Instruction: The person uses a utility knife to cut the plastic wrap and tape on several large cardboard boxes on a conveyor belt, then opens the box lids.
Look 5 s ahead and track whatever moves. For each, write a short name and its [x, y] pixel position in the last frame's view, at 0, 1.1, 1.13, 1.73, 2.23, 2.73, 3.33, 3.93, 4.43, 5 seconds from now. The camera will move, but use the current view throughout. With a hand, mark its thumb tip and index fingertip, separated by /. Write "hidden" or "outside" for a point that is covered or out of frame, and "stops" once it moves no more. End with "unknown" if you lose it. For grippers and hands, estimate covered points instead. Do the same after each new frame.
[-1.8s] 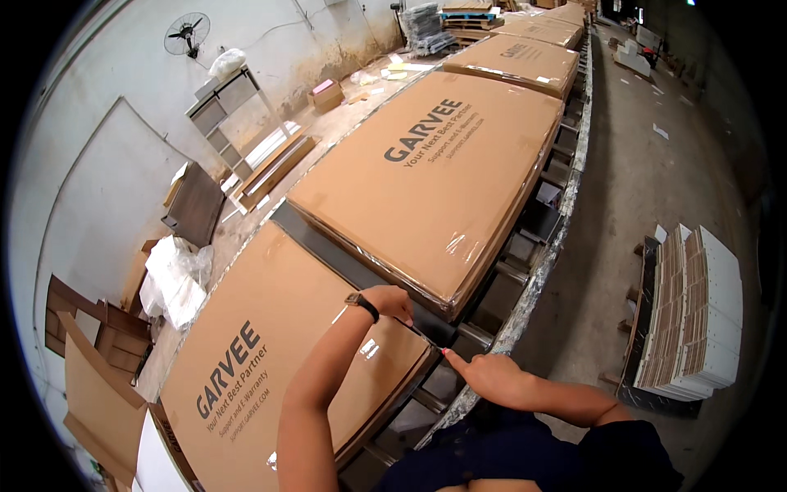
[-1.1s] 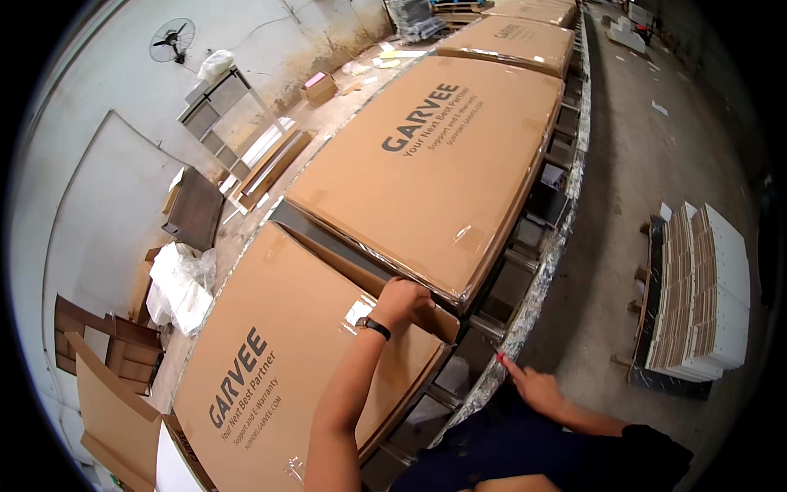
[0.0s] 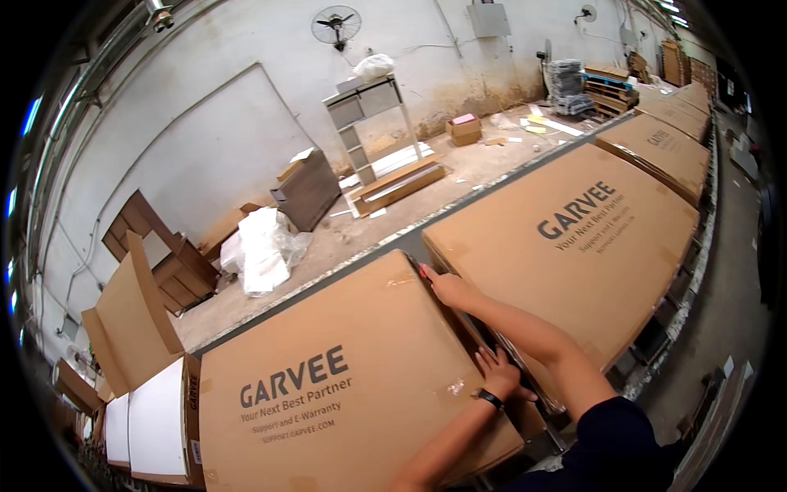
red and black utility knife: [425, 271] [483, 313] [500, 314] [544, 306] [551, 301] [564, 308] [560, 314] [426, 235] [476, 294] hidden
large GARVEE cardboard box: [338, 381] [304, 435] [304, 435] [296, 441] [283, 465] [318, 369] [341, 360] [331, 367] stops
left hand: [532, 400]/[507, 367] [482, 461]/[479, 433] [456, 468]/[447, 439] outside/[327, 491] [247, 458]/[222, 438] [279, 255]/[265, 240] [326, 281]/[324, 281] [330, 303]/[328, 303] [329, 305]/[328, 306] [323, 302]/[323, 307]
right hand: [435, 284]/[427, 264] [491, 318]/[475, 301] [503, 321]/[487, 302] [548, 315]/[546, 294] [558, 314]/[557, 294] [568, 318]/[573, 296] [563, 326]/[570, 306] [432, 239]/[434, 236] [480, 295]/[490, 297] [493, 330]/[505, 334]

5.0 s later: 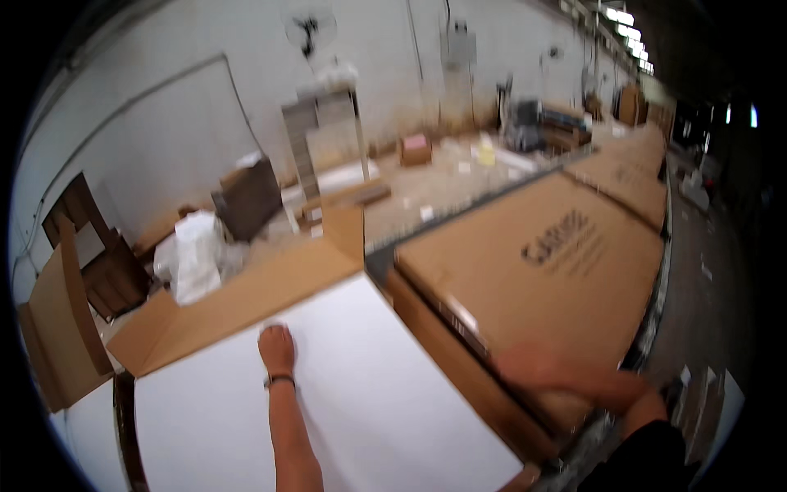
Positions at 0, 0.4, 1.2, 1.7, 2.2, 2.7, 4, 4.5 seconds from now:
red and black utility knife: hidden hidden hidden [589, 434] [526, 387] hidden [579, 467] [433, 285]
left hand: [286, 328]/[285, 333] [316, 365]/[304, 352] [476, 415]/[478, 393] [483, 398]/[487, 375] [491, 395]/[493, 382] [496, 395]/[504, 374] [510, 428]/[512, 422] [510, 436]/[513, 426]
right hand: [499, 365]/[507, 368] [482, 361]/[486, 361] [545, 427]/[544, 419] [600, 448]/[598, 426] [532, 393]/[525, 385] [591, 486]/[593, 481] [586, 480]/[589, 461] [443, 295]/[440, 280]

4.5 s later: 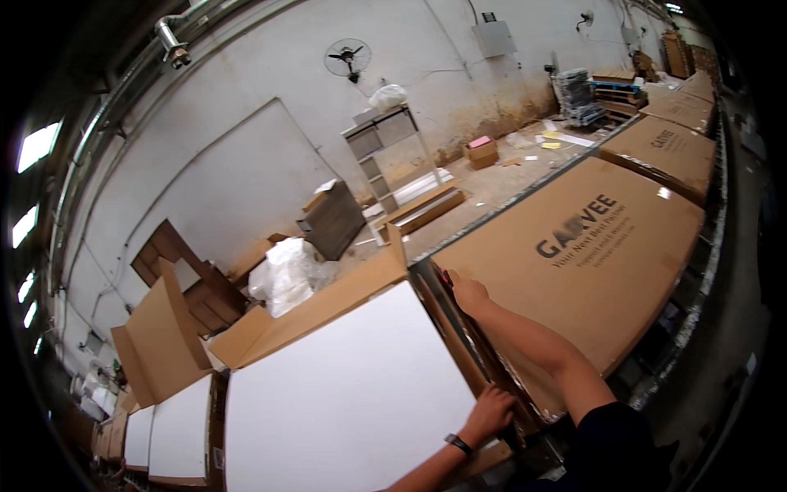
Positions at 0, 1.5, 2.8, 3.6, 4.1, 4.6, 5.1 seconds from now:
red and black utility knife: [446, 279] [634, 420] [562, 418] [633, 352] [580, 418] [680, 297] [667, 295]
left hand: [509, 412]/[511, 403] [534, 415]/[524, 391] [532, 413]/[517, 382] [532, 419]/[525, 384] [535, 421]/[526, 385] [526, 417]/[521, 392] [636, 323]/[631, 296]
right hand: [456, 287]/[453, 275] [633, 429]/[640, 412] [577, 420]/[566, 410] [641, 370]/[635, 352] [582, 438]/[577, 417] [681, 318]/[681, 296] [672, 310]/[667, 294]

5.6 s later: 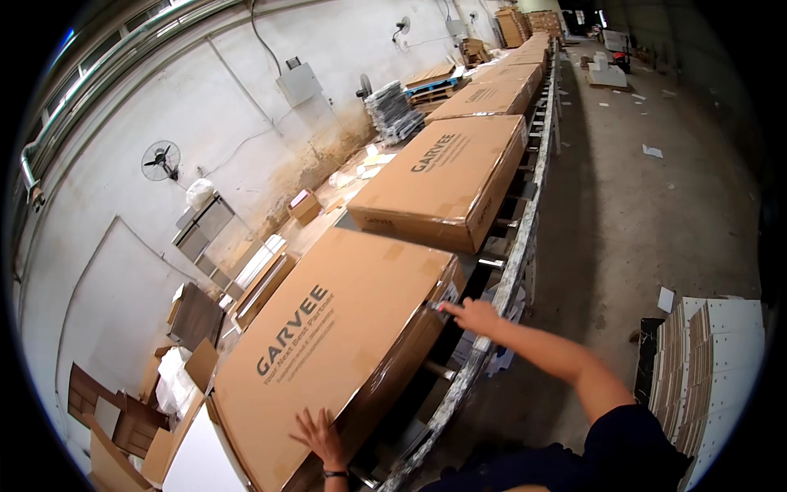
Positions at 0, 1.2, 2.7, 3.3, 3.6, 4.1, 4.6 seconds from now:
red and black utility knife: [443, 307] [527, 248] [373, 236] [446, 242] [470, 253] [503, 283] [486, 288]
left hand: [331, 419]/[324, 412] [357, 384]/[346, 370] [410, 294]/[412, 297] [413, 288]/[407, 285] [417, 253]/[412, 248] [435, 262]/[434, 264] [437, 259]/[434, 262]
right hand: [456, 320]/[443, 304] [531, 253]/[527, 245] [371, 242]/[376, 239] [442, 253]/[447, 253] [465, 254]/[470, 254] [511, 288]/[504, 286] [500, 299]/[485, 284]

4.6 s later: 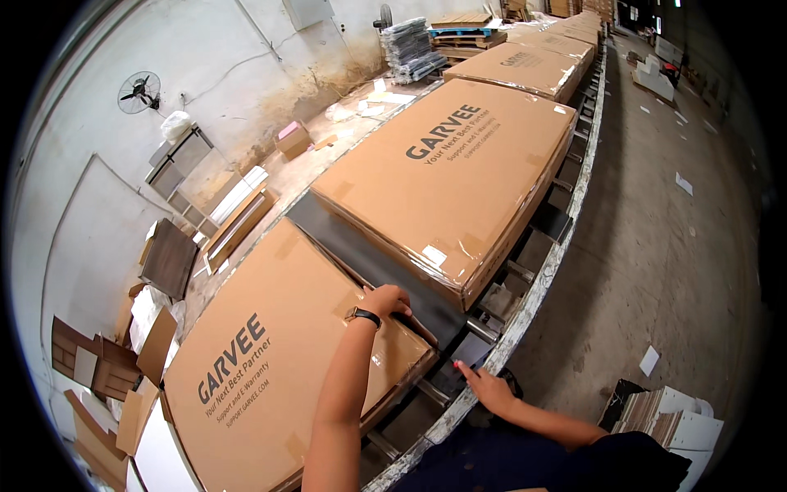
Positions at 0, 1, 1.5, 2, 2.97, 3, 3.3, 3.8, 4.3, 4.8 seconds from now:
red and black utility knife: [461, 368] [451, 310] [484, 318] [399, 266] [346, 262] [349, 263] [396, 222] [408, 209] stops
large GARVEE cardboard box: [280, 359] [250, 371] [259, 369] [258, 374] [257, 368] [257, 372] [253, 390] [263, 405] [228, 387] [245, 355]
left hand: [408, 308]/[405, 308] [409, 303]/[396, 277] [410, 301]/[387, 278] [414, 288]/[402, 276] [430, 291]/[413, 261] [426, 289]/[410, 259] [405, 347]/[384, 325] [342, 429]/[321, 421] [283, 421]/[256, 425] [163, 214]/[145, 209]
right hand: [474, 385]/[461, 364] [468, 324]/[445, 304] [493, 308]/[462, 288] [405, 268]/[389, 246] [343, 261]/[337, 252] [347, 265]/[339, 256] [396, 222]/[384, 204] [410, 207]/[404, 192] [415, 203]/[410, 187] [418, 213]/[415, 194]

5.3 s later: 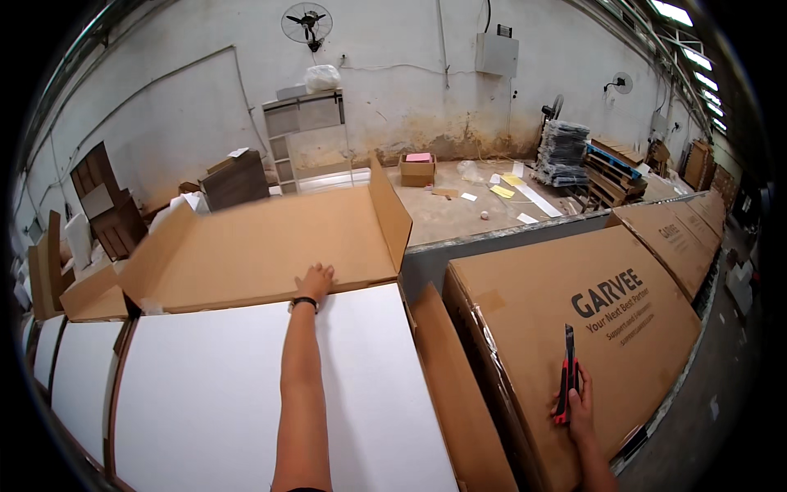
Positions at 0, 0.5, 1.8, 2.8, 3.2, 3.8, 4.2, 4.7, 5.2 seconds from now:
red and black utility knife: [568, 378] [463, 286] outside outside [565, 464] [439, 280] [437, 312] hidden hidden
large GARVEE cardboard box: [277, 381] [258, 393] stops
large GARVEE cardboard box: [584, 332] [584, 332] [584, 332] [590, 341] [579, 325] [585, 329] [587, 329] [594, 342] [609, 352]
left hand: [332, 269]/[331, 269] [418, 390]/[414, 372] [518, 467]/[532, 444] [510, 476]/[516, 471] [481, 421]/[492, 413] [483, 435]/[486, 433] [471, 439]/[469, 436] [503, 454]/[492, 441] [524, 481]/[539, 442]
right hand: [571, 390]/[580, 366] [473, 298]/[465, 281] outside outside [566, 487]/[578, 459] [441, 293]/[442, 277] [432, 328]/[437, 323] [469, 428]/[472, 406] outside/[478, 491]

